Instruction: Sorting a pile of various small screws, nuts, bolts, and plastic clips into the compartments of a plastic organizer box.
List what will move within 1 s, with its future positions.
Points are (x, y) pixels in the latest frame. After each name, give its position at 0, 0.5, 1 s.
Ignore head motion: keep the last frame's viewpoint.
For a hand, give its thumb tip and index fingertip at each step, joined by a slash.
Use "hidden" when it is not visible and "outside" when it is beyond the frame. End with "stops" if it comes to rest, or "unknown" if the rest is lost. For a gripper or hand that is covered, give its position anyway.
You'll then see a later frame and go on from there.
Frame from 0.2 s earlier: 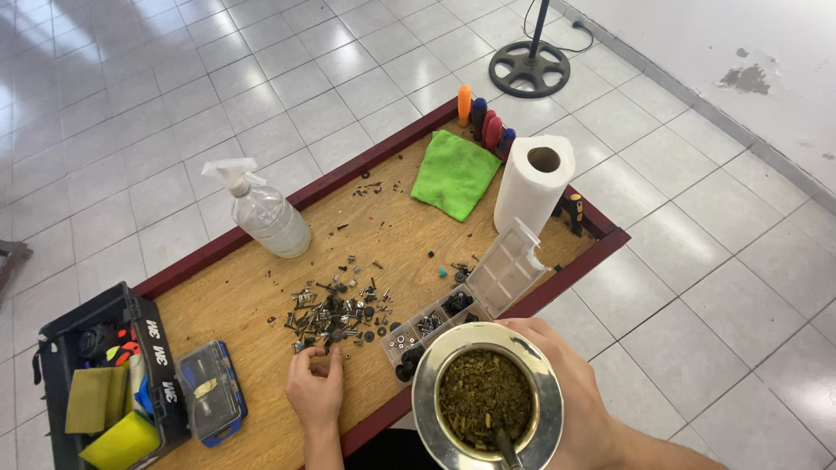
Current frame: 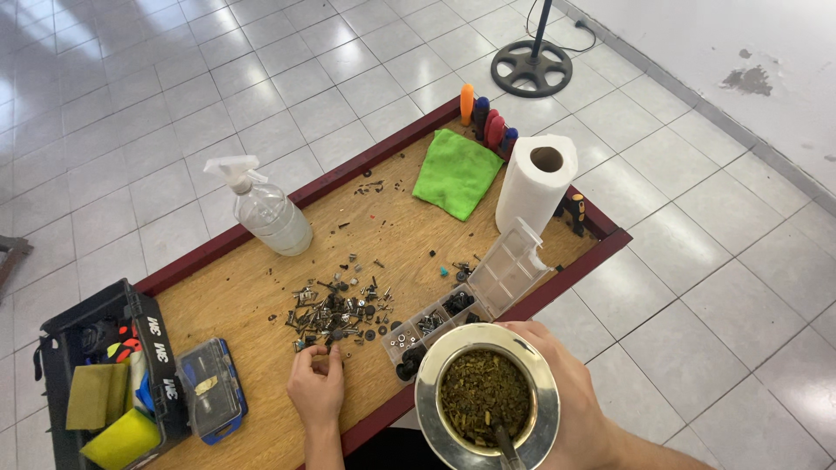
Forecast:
steel-rimmed mate cup with metal straw: (487, 398) (483, 397) (502, 390)
right hand: (495, 466)/(503, 342) (486, 464)/(497, 340) (495, 406)/(501, 345)

